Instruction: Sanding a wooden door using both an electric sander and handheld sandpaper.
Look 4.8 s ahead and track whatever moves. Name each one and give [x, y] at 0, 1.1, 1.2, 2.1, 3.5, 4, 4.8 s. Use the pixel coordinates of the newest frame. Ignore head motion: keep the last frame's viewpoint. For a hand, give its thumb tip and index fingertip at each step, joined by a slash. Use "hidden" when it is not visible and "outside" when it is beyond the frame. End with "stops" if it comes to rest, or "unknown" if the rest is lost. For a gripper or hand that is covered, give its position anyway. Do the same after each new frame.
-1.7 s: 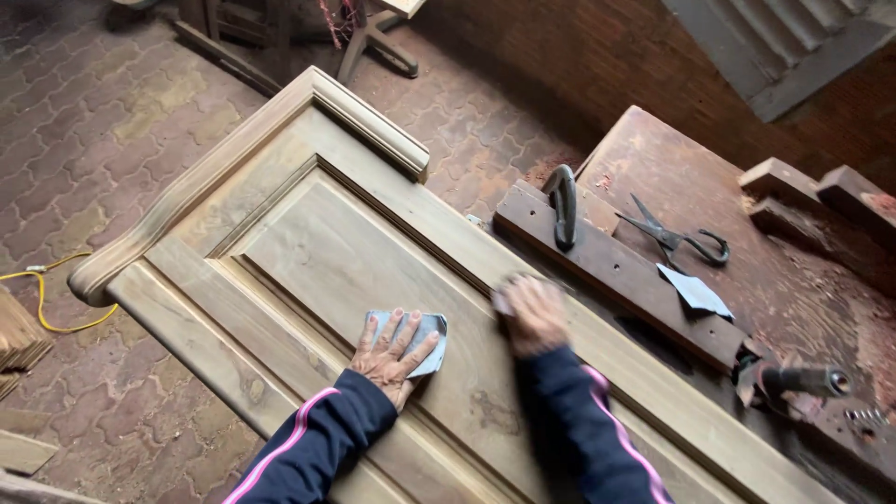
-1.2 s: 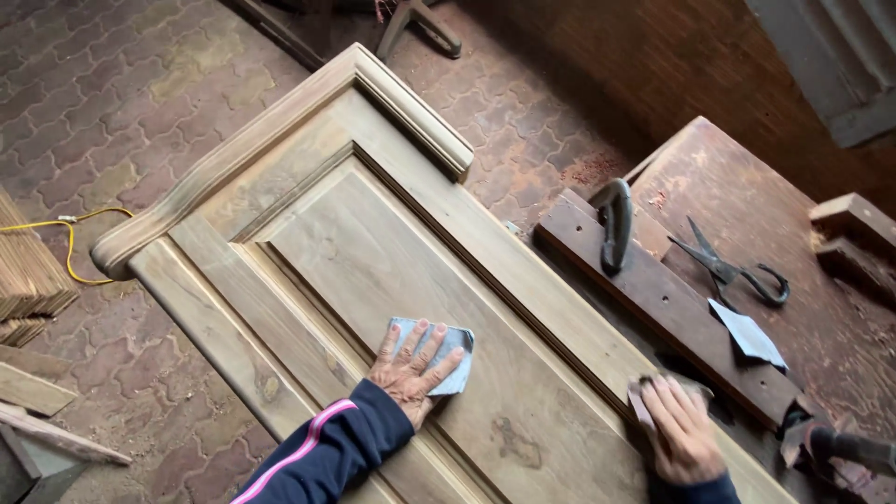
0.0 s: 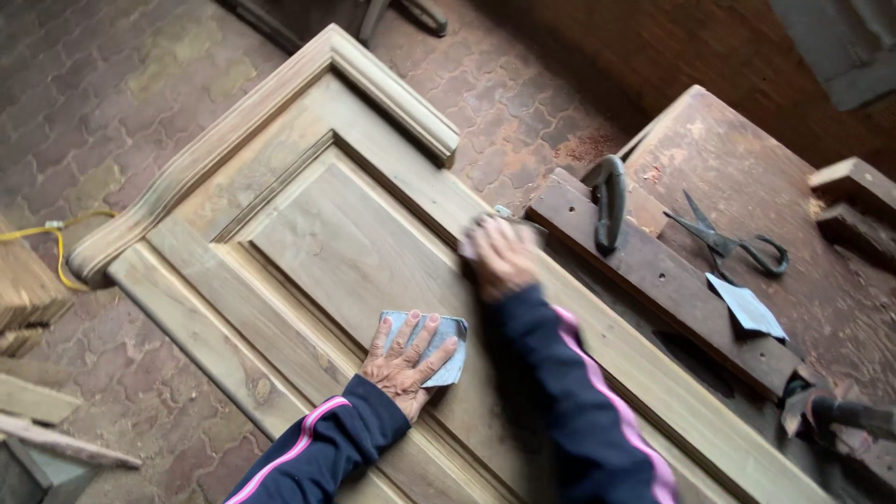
light blue folded sandpaper: [424, 346] [365, 247] [365, 249] [362, 236] [369, 256] stops
worn brown sandpaper piece: [490, 235] [594, 333] [691, 421] [717, 419] [468, 224] [595, 333] [624, 351]
left hand: [426, 390]/[453, 341] [353, 291]/[387, 254] [354, 288]/[387, 253] [355, 276]/[381, 242] [361, 298]/[387, 259] stops
right hand: [472, 247]/[476, 227] [577, 336]/[581, 313] [663, 391]/[657, 383] [723, 441]/[743, 441] [454, 236]/[455, 213] [574, 333]/[580, 311] [608, 345]/[609, 342]

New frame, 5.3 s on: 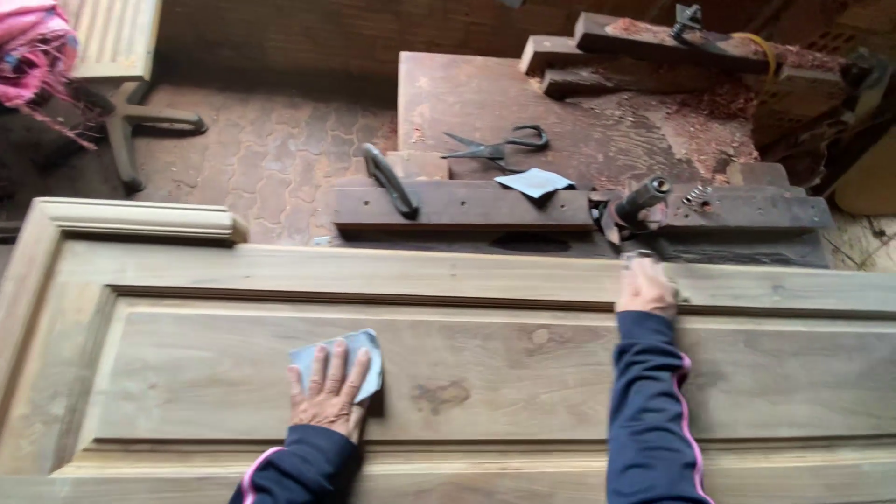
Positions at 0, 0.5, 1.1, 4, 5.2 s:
light blue folded sandpaper: [339, 365] [333, 367] [332, 363] hidden [298, 377]
worn brown sandpaper piece: [645, 270] [635, 287] [613, 288] [128, 255] [281, 271]
right hand: [605, 268]/[605, 266] [623, 303]/[615, 288] [603, 301]/[595, 286] [145, 270]/[129, 259] [288, 292]/[275, 268]

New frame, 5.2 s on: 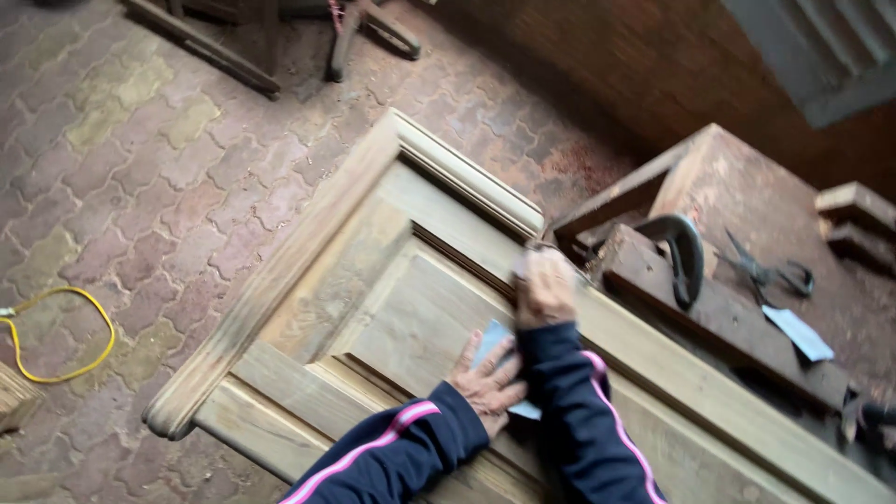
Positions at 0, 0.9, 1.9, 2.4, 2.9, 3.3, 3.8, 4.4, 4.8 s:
light blue folded sandpaper: [504, 367] [582, 319] [664, 364] [796, 465] [829, 480] [592, 323] [514, 272] [510, 271] [503, 221]
worn brown sandpaper piece: [540, 263] [745, 444] outside outside outside outside [603, 339] [590, 326] [843, 503]
left hand: [505, 414]/[530, 385] [586, 359]/[606, 323] [661, 396]/[692, 382] [771, 484]/[817, 481] [807, 502]/[843, 492] [579, 354]/[612, 336] [518, 300]/[530, 272] [514, 300]/[530, 272] [519, 265]/[523, 236]
right hand: [532, 284]/[540, 258] [717, 446]/[737, 430] outside outside outside outside [600, 351]/[603, 333] [579, 338]/[591, 317] [815, 493]/[830, 483]

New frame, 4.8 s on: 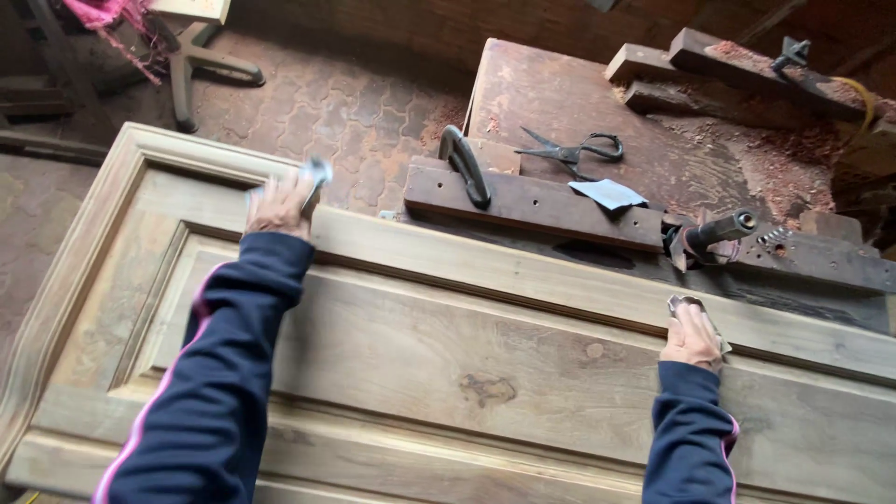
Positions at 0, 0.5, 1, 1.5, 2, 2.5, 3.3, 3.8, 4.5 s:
light blue folded sandpaper: [297, 185] [571, 277] [485, 253] [487, 251] [486, 254] [486, 255] [721, 336] [530, 258] [796, 346]
worn brown sandpaper piece: [693, 319] [692, 320] [603, 289] [696, 309] [795, 345] [816, 342] [813, 443] [805, 436] outside
left hand: [333, 220]/[329, 192] [570, 310]/[581, 278] [503, 283]/[509, 250] [506, 288]/[516, 252] [507, 291]/[515, 252] [507, 291]/[514, 252] [723, 368]/[747, 340] [530, 283]/[535, 262] [796, 377]/[822, 354]
right hand: [671, 321]/[678, 306] [665, 324]/[679, 305] [595, 301]/[599, 281] [681, 315]/[681, 305] [761, 335]/[763, 330] [770, 330]/[774, 324] [782, 438]/[797, 426] [780, 431]/[793, 421] outside

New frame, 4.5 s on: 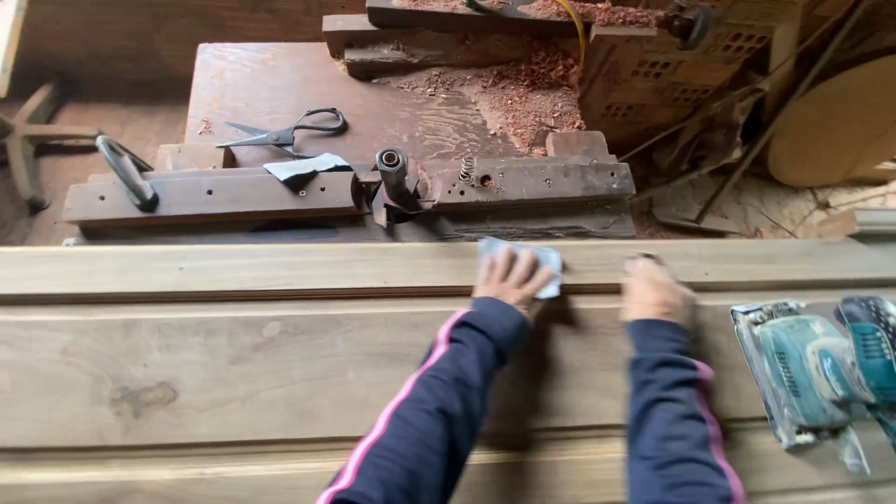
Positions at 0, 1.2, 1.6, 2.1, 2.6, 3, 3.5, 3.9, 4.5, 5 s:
light blue folded sandpaper: [519, 266] [317, 398] [322, 398] [326, 401] [321, 401] [326, 399] [316, 401] [317, 401] [313, 404] [319, 401]
worn brown sandpaper piece: [651, 273] [626, 288] [418, 265] [575, 271] [583, 279] [552, 273] [532, 274] [462, 267] [449, 271] [436, 265]
left hand: [530, 298]/[539, 268] [352, 422]/[340, 388] [356, 428]/[343, 387] [361, 428]/[347, 387] [358, 429]/[345, 389] [359, 426]/[347, 386] [350, 429]/[339, 387] stops
right hand: [627, 268]/[625, 265] [622, 298]/[616, 283] [426, 283]/[405, 259] [580, 289]/[555, 275] [585, 301]/[558, 283] [555, 287]/[533, 277] [517, 289]/[506, 274] [451, 282]/[446, 258] [445, 289]/[437, 266] [431, 283]/[419, 265]

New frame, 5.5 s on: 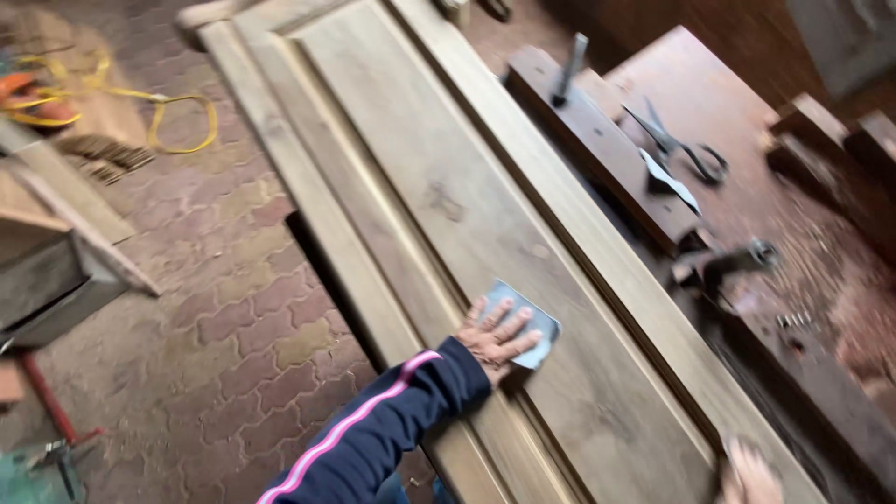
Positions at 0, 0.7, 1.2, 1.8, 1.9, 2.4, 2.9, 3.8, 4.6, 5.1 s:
light blue folded sandpaper: [518, 323] [381, 173] [347, 139] [350, 126] [348, 124] [340, 123] [344, 126] [654, 487] [518, 306] [566, 351]
worn brown sandpaper piece: [742, 455] [515, 248] [531, 228] [529, 203] [515, 202] [581, 367] [606, 469] outside outside outside
left hand: [507, 359]/[533, 332] [395, 182]/[400, 150] [348, 165]/[368, 128] [348, 157]/[368, 123] [345, 156]/[363, 124] [340, 155]/[357, 122] [341, 160]/[359, 122] [605, 493]/outside [486, 331]/[538, 322] [541, 377]/[592, 374]
right hand: [724, 454]/[724, 426] [508, 262]/[512, 233] [522, 241]/[525, 220] [512, 213]/[534, 198] [493, 212]/[515, 193] [560, 360]/[569, 354] [584, 433]/[601, 433] outside outside outside

